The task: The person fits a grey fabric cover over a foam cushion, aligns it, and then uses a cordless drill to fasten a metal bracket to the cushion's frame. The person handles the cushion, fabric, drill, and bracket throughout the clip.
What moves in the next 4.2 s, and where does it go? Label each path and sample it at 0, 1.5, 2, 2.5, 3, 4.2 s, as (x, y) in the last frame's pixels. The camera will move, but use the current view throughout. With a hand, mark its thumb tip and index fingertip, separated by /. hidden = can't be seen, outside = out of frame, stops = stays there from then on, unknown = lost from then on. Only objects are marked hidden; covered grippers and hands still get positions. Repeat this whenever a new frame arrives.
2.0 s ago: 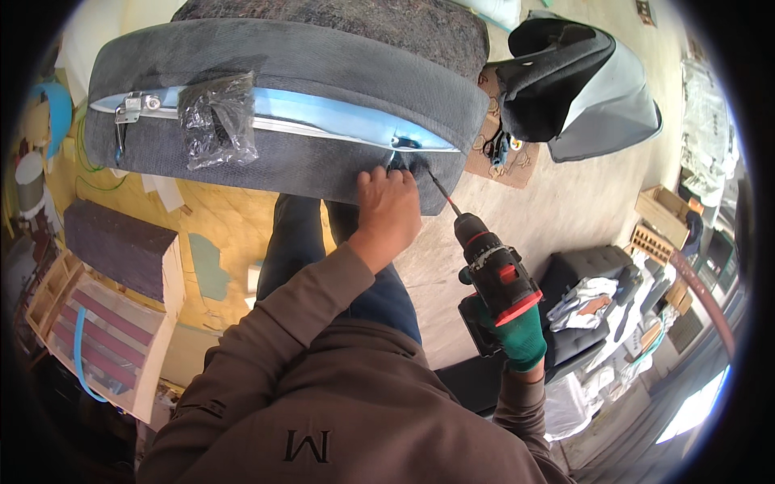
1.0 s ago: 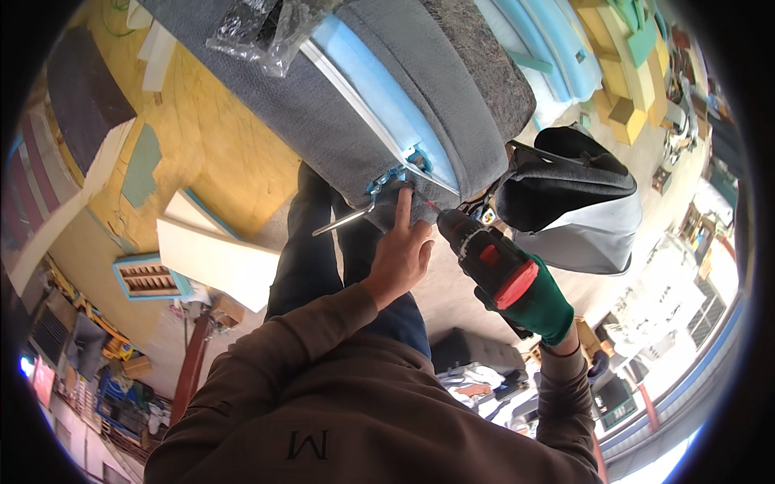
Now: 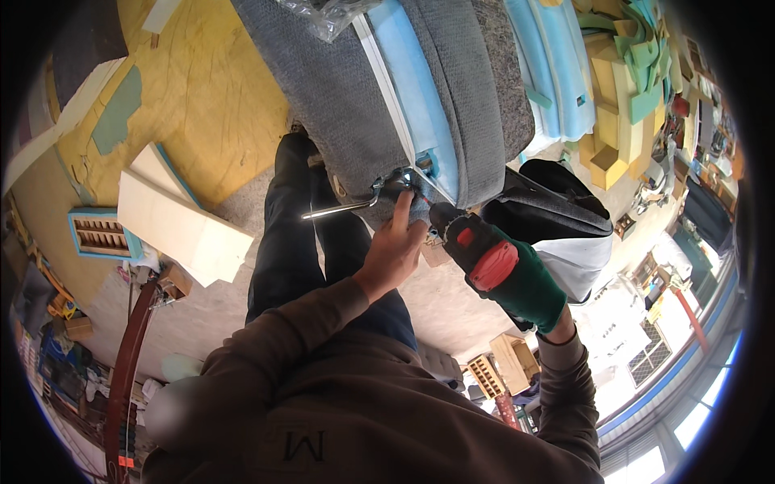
red and black cordless drill: (480, 250) (457, 229) (455, 242) (493, 297) (425, 298) (348, 321)
left hand: (414, 239)/(418, 231) (424, 239)/(426, 234) (422, 241)/(424, 232) (370, 151)/(367, 142) outside (371, 176)/(379, 183)
right hand: (466, 283)/(467, 237) (462, 250)/(457, 222) (470, 254)/(464, 222) (462, 322)/(471, 292) (384, 315)/(399, 282) (302, 338)/(331, 302)

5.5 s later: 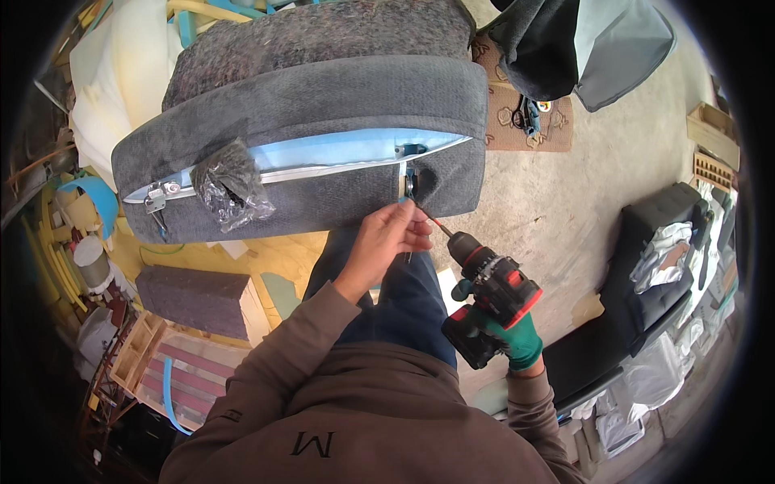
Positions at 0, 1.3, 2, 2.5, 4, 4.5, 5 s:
red and black cordless drill: (496, 287) (405, 268) (402, 257) (397, 252) (517, 266) (523, 270) (539, 260)
metal hinge bracket with rod: (411, 181) (411, 181) (411, 181) (411, 181) (415, 190) (410, 200) (413, 187)
left hand: (410, 206)/(422, 221) (387, 189)/(374, 172) (385, 190)/(374, 175) (384, 192)/(373, 177) (416, 188)/(425, 168) (411, 251)/(428, 241) (412, 215)/(431, 199)
right hand: (469, 322)/(467, 287) (424, 290)/(432, 243) (394, 278)/(413, 246) (393, 273)/(412, 243) (484, 289)/(488, 263) (489, 291)/(494, 268) (504, 283)/(508, 254)

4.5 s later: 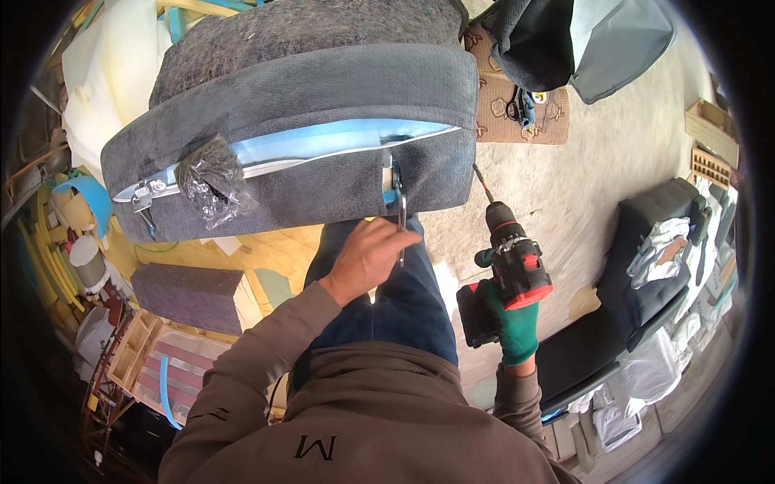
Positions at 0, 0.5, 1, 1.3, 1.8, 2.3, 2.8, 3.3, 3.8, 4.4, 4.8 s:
red and black cordless drill: (516, 266) (532, 256) (536, 247) (499, 296) (291, 321) (317, 285) (308, 301) (265, 308) (203, 297) (161, 282) (167, 284)
metal hinge bracket with rod: (398, 194) (400, 181) (395, 153) (370, 162) stops
small dark screw: hidden hidden hidden hidden hidden hidden (211, 210) (157, 239) (138, 231) (145, 224) (148, 215)
left hand: (400, 246)/(416, 235) (399, 209)/(419, 193) (409, 193)/(402, 151) (255, 208)/(253, 203) (245, 178)/(238, 176) (223, 185)/(220, 185) (199, 207)/(204, 197) (150, 231)/(154, 229) (133, 238)/(140, 238) (150, 274)/(151, 262) (165, 273)/(160, 258)
right hand: (481, 288)/(486, 264) (496, 280)/(500, 249) (494, 269)/(499, 239) (445, 308)/(450, 301) (269, 335)/(265, 311) (297, 311)/(285, 280) (281, 335)/(273, 301) (245, 342)/(243, 308) (196, 328)/(191, 295) (170, 279)/(168, 276) (169, 278)/(170, 276)

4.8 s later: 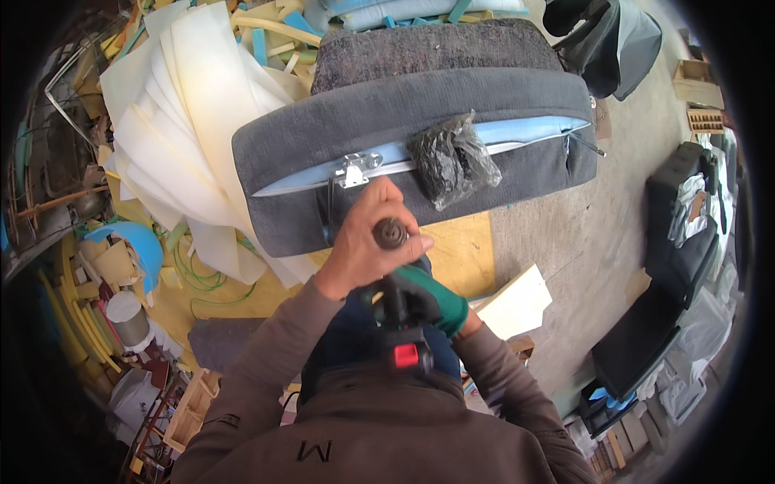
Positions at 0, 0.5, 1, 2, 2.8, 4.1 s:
red and black cordless drill: (397, 276) (395, 253) (424, 239) (483, 281) (481, 278) (574, 155)
metal hinge bracket with rod: (352, 172) (352, 172) (352, 172) (352, 172) (352, 172) (331, 182)
small dark screw: (349, 200) (370, 181) (332, 187) (356, 219) (353, 231) hidden
left hand: (429, 246)/(410, 234) (429, 219)/(412, 214) (429, 214)/(414, 209) (319, 206)/(342, 189) (339, 212)/(365, 198) (304, 193)/(329, 188)
right hand: (388, 272)/(371, 279) (393, 256)/(372, 275) (425, 276)/(402, 267) (461, 337)/(448, 290) (468, 332)/(452, 281) (538, 151)/(552, 126)

